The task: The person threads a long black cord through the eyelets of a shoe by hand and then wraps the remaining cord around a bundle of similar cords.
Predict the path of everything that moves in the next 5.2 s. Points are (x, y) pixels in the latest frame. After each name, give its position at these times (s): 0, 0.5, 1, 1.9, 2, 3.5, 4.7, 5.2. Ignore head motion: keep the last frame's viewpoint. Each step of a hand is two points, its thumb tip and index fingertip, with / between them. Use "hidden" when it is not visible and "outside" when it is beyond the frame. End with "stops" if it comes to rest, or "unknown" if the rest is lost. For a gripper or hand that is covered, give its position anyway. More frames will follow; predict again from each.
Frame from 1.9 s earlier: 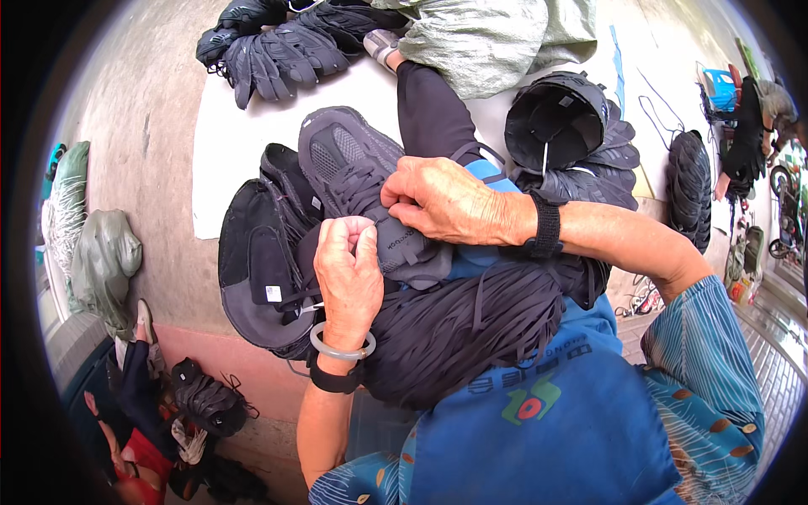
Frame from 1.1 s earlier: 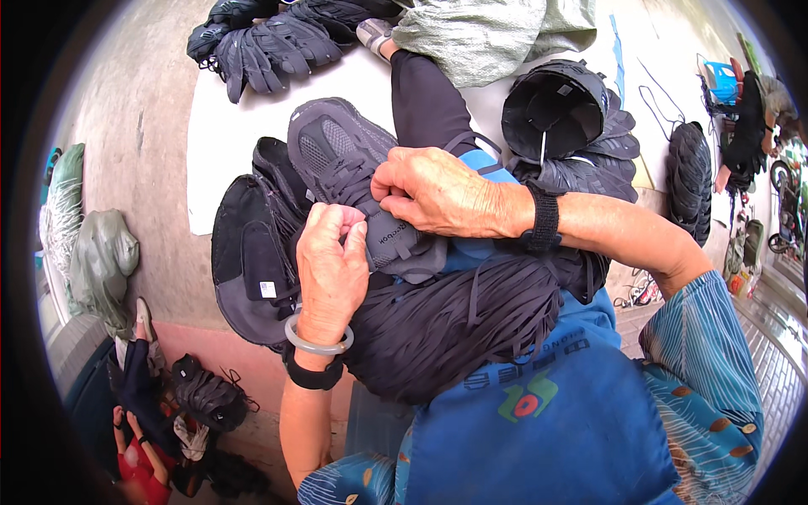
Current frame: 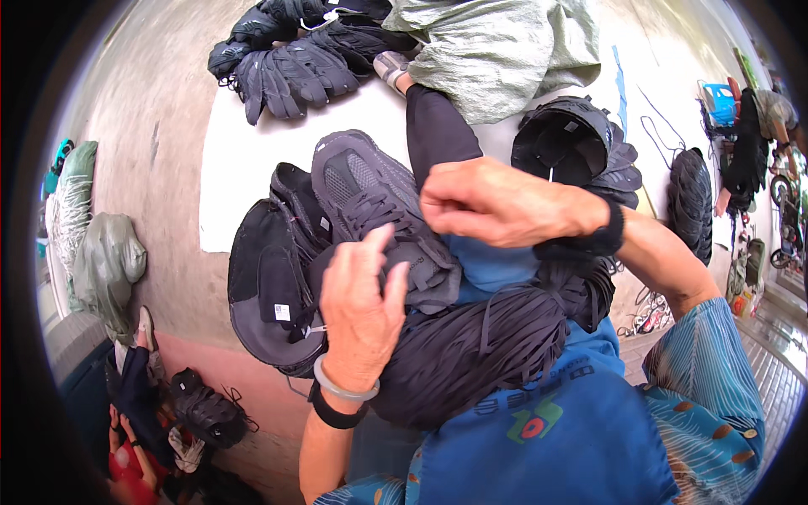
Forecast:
dark gray mesh shoe upper: (376, 211) (377, 213) (366, 226) (369, 212) stops
long black shoelace: (399, 220) (417, 250) (475, 251) (383, 230) (382, 230) (379, 240) (391, 237) (384, 233)
left hand: (399, 272)/(390, 238) (618, 397)/(639, 375) (538, 387)/(540, 395) (377, 253)/(372, 241) (377, 252)/(372, 240) (375, 270)/(373, 250) (366, 254)/(363, 259) (374, 245)/(363, 257)
right hand: (438, 228)/(446, 219) (423, 274)/(442, 269) (601, 260)/(598, 258) (413, 239)/(414, 229) (413, 239)/(413, 230) (409, 251)/(407, 235) (438, 224)/(433, 215) (418, 241)/(424, 229)

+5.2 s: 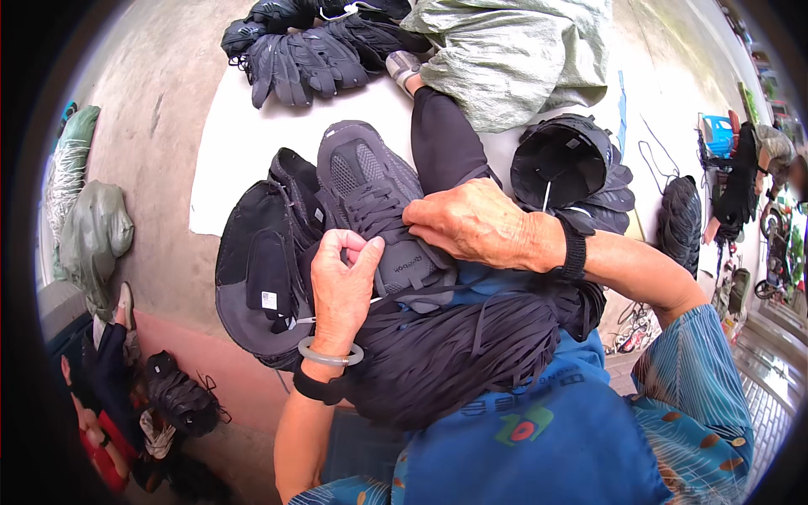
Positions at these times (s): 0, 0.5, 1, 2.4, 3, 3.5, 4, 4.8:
long black shoelace: (389, 225) (388, 224) (389, 224) (389, 225) (389, 231) (388, 239) (392, 244) (376, 249)
left hand: (376, 237)/(364, 247) (382, 235)/(363, 249) (384, 236)/(359, 249) (375, 242)/(373, 237) (367, 255)/(361, 251) (221, 390)/(237, 361) (166, 502)/(153, 496) (139, 409)/(141, 407)
right hand: (423, 236)/(430, 225) (420, 228)/(419, 223) (417, 223)/(420, 221) (423, 224)/(410, 204) (442, 225)/(434, 208) (411, 370)/(374, 331) (577, 172)/(555, 202) (422, 236)/(427, 226)

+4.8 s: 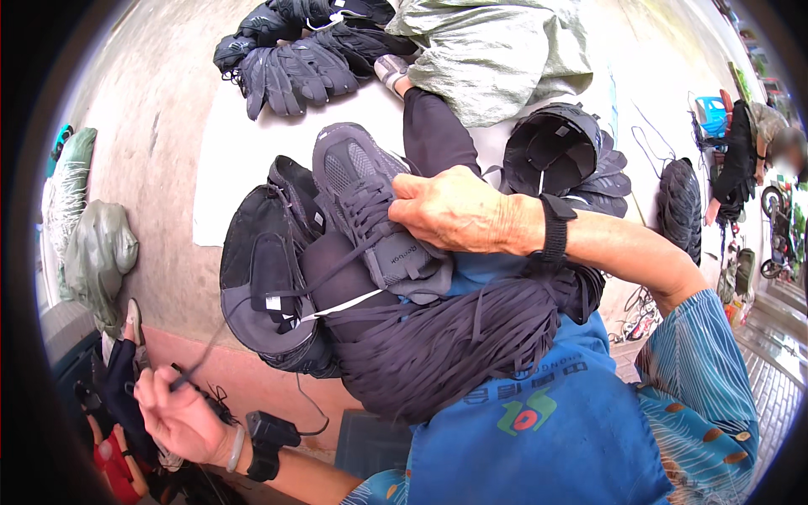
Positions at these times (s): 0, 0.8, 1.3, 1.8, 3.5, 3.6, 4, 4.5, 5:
long black shoelace: (370, 240) (373, 240) (385, 225) (397, 215) (398, 215) (398, 215) (380, 229) (386, 227) (398, 225)
left hand: (145, 409)/(147, 406) (344, 259)/(346, 255) (367, 247)/(364, 238) (392, 231)/(385, 218) (363, 251)/(358, 229) (364, 250)/(359, 230) (341, 245)/(341, 263) (291, 285)/(278, 267) (326, 253)/(323, 234)
right hand: (415, 228)/(420, 217) (417, 221)/(413, 217) (411, 223)/(425, 225) (399, 201)/(407, 218) (428, 210)/(417, 212) (426, 210)/(418, 213) (405, 216)/(410, 223) (426, 225)/(419, 206) (463, 206)/(461, 194)

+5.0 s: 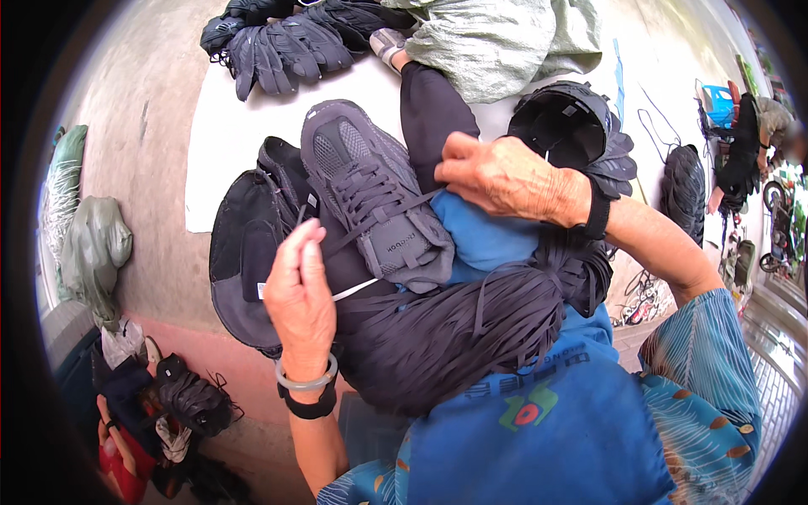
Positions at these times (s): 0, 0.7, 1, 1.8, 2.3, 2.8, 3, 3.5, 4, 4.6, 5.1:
long black shoelace: (391, 213) (390, 213) (389, 213) (386, 214) (382, 217) (382, 216) (382, 215) (379, 214) (373, 219) (367, 227) (361, 236)
left hand: (315, 246)/(312, 225) (344, 260)/(350, 264) (342, 245)/(345, 244) (348, 234)/(346, 236) (355, 247)/(340, 236) (350, 251)/(339, 237) (342, 247)/(342, 233) (355, 237)/(351, 228) (377, 293)/(368, 297) (521, 399)/(517, 402) (487, 390)/(475, 388)
right hand: (461, 191)/(459, 179) (502, 245)/(477, 234) (507, 235)/(494, 213) (458, 218)/(457, 211) (428, 191)/(424, 185) (423, 193)/(421, 190) (419, 197)/(421, 197) (411, 226)/(421, 190) (433, 223)/(422, 198) (417, 232)/(408, 205) (413, 221)/(415, 202)

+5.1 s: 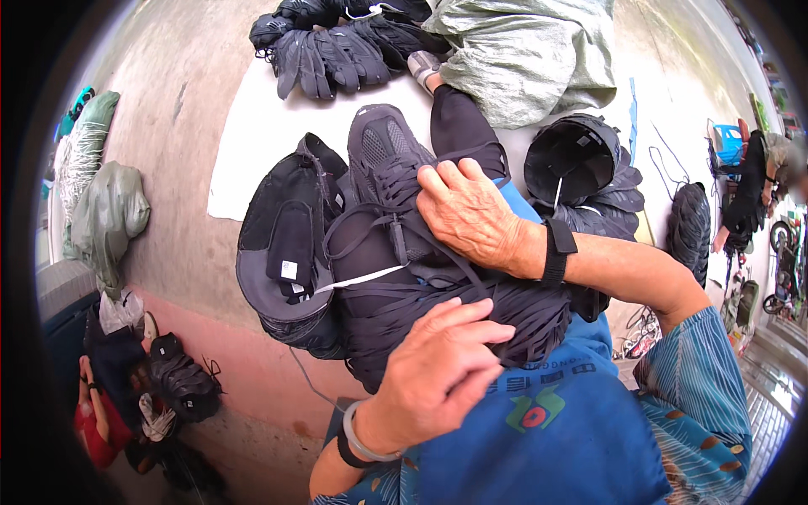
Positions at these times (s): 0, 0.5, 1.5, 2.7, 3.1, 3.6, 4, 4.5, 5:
long black shoelace: (394, 218) (393, 229) (548, 245) (400, 249) (396, 248) (400, 248) (400, 241) (406, 220) (401, 217)
left hand: (497, 368)/(487, 360) (432, 276)/(402, 267) (458, 349)/(442, 348) (390, 214)/(380, 212) (367, 222)/(365, 223) (410, 253)/(415, 262) (418, 279)/(422, 281) (415, 256)/(422, 265) (423, 250)/(424, 264)
right hand: (438, 218)/(441, 201) (420, 269)/(425, 260) unknown

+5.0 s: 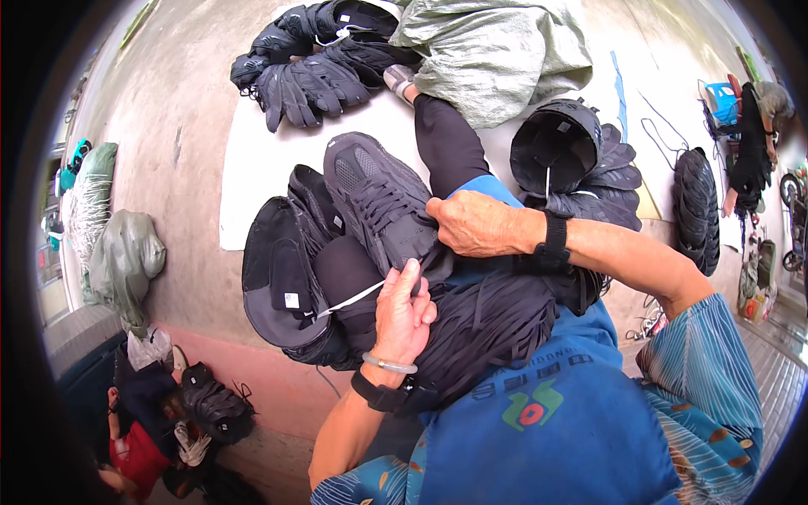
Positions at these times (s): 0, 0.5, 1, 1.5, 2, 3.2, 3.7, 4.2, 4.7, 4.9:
long black shoelace: (388, 231) (387, 231) (377, 261) (389, 278) (425, 270) (390, 232) (398, 230) stops
left hand: (410, 260)/(414, 272) (391, 260)/(402, 275) (373, 297)/(375, 278) (392, 310)/(412, 316) (459, 341)/(478, 341) (275, 314)/(273, 290) (357, 263)/(358, 264) (367, 257)/(368, 265) (366, 247)/(366, 255) (367, 252)/(367, 261)
right hand: (451, 240)/(467, 232) (450, 246)/(461, 239) (457, 272)/(465, 265) (437, 414)/(432, 397) (410, 248)/(405, 275) (469, 190)/(461, 179) (489, 230)/(485, 222) (474, 236)/(472, 229) (452, 218)/(454, 212) (444, 219)/(447, 214)

